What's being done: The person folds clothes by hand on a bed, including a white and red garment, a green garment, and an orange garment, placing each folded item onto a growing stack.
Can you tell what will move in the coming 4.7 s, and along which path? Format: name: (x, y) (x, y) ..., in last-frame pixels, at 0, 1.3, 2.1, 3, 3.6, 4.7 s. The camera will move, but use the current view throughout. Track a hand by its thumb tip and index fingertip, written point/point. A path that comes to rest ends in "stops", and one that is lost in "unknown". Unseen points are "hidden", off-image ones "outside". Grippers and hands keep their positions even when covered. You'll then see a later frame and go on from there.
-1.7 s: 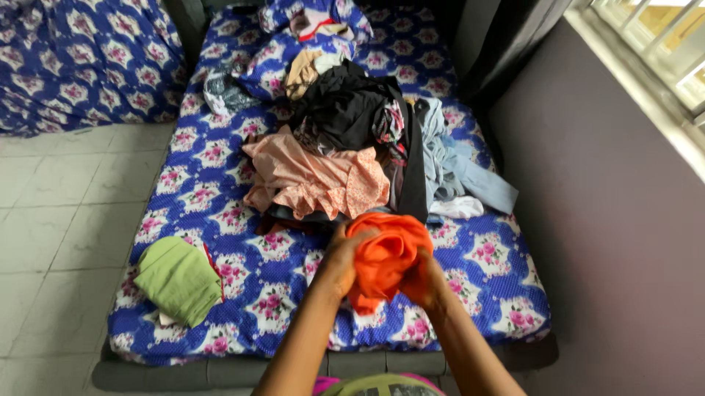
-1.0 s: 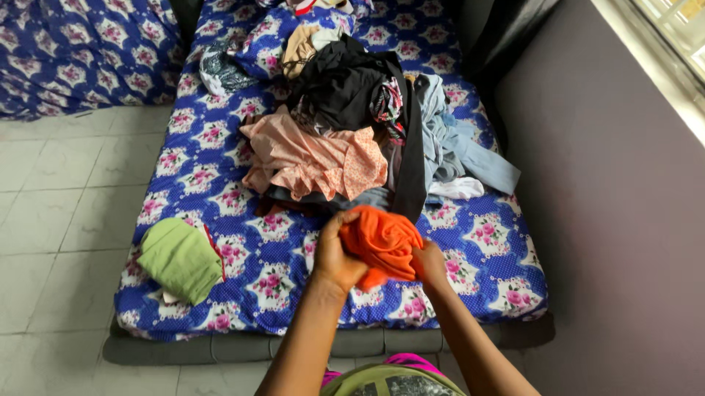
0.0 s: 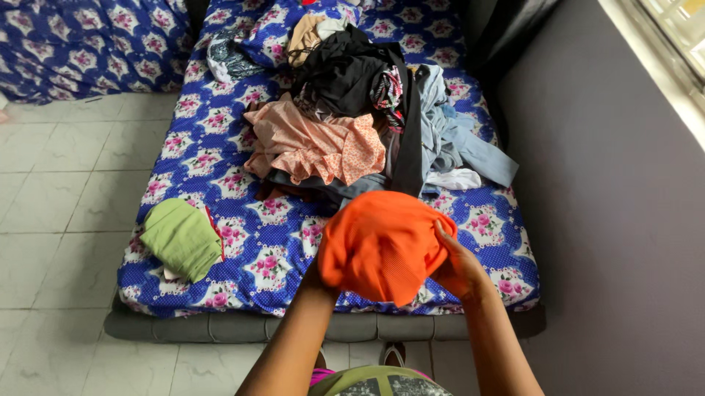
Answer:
orange garment: (386, 244) (387, 229) (371, 217) (388, 184) (377, 236) (400, 217)
left hand: (375, 231)/(392, 213) (350, 201)/(348, 201) (282, 155)/(294, 143) (271, 137)/(272, 125) (360, 184)/(361, 186) (381, 199)/(356, 147)
right hand: (438, 226)/(413, 225) (463, 195)/(454, 186) (461, 213)/(468, 198) (520, 124)/(515, 127) (402, 177)/(405, 173) (438, 167)/(439, 151)

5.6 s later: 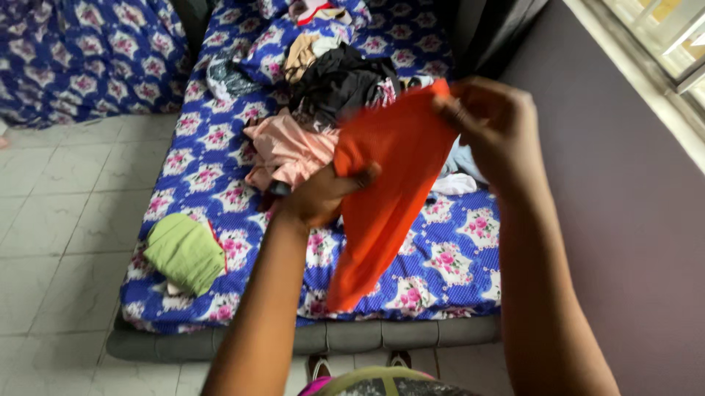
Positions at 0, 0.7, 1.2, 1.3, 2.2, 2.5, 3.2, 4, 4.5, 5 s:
orange garment: (388, 181) (373, 198) (375, 228) (374, 223) (376, 225) (385, 221) (377, 242) (381, 245) (387, 231) (416, 224)
left hand: (372, 170)/(380, 156) (312, 139)/(356, 146) (346, 199)/(355, 199) (343, 196)/(347, 196) (331, 202)/(337, 195) (328, 204)/(361, 205) (357, 254)/(351, 224) (353, 244)/(363, 218) (351, 213)/(354, 196) (364, 167)/(377, 163)
right hand: (440, 95)/(442, 98) (419, 191)/(404, 193) (415, 188)/(415, 178) (416, 188)/(422, 172) (420, 213)/(431, 208) (422, 165)/(430, 168) (401, 238)/(397, 221) (404, 247)/(391, 216) (414, 222)/(418, 207) (452, 175)/(450, 178)

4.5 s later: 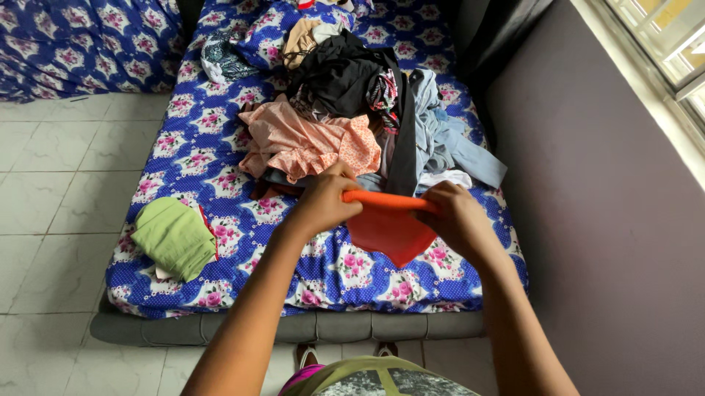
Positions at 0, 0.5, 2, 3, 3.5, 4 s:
orange garment: (391, 223) (421, 217) (391, 236) (384, 245) (381, 249) (390, 234)
left hand: (355, 204)/(358, 187) (371, 157)/(385, 154) (352, 211)/(370, 206) (354, 213)/(361, 211) (339, 219)/(331, 215) (355, 231)/(369, 221)
right hand: (420, 216)/(424, 201) (461, 170)/(458, 173) (426, 217)/(397, 211) (432, 211)/(397, 216) (396, 233)/(408, 218) (412, 244)/(407, 223)

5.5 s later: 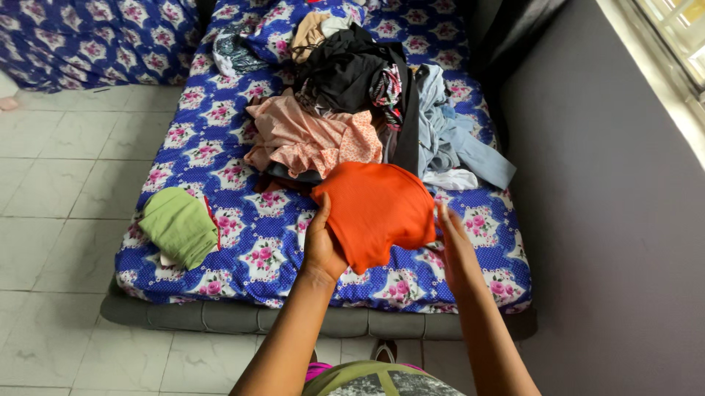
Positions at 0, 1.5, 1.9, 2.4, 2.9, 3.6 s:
orange garment: (376, 210) (380, 231) (402, 246) (386, 248) (299, 223) (203, 228)
left hand: (324, 197)/(353, 189) (333, 222)/(378, 218) (359, 233)/(389, 230) (365, 253)/(371, 242) (268, 242)/(280, 235) (174, 229)/(191, 220)
right hand: (441, 208)/(428, 204) (397, 204)/(394, 202) (416, 249)/(414, 243) (433, 234)/(405, 236) (293, 234)/(302, 203) (227, 217)/(225, 225)

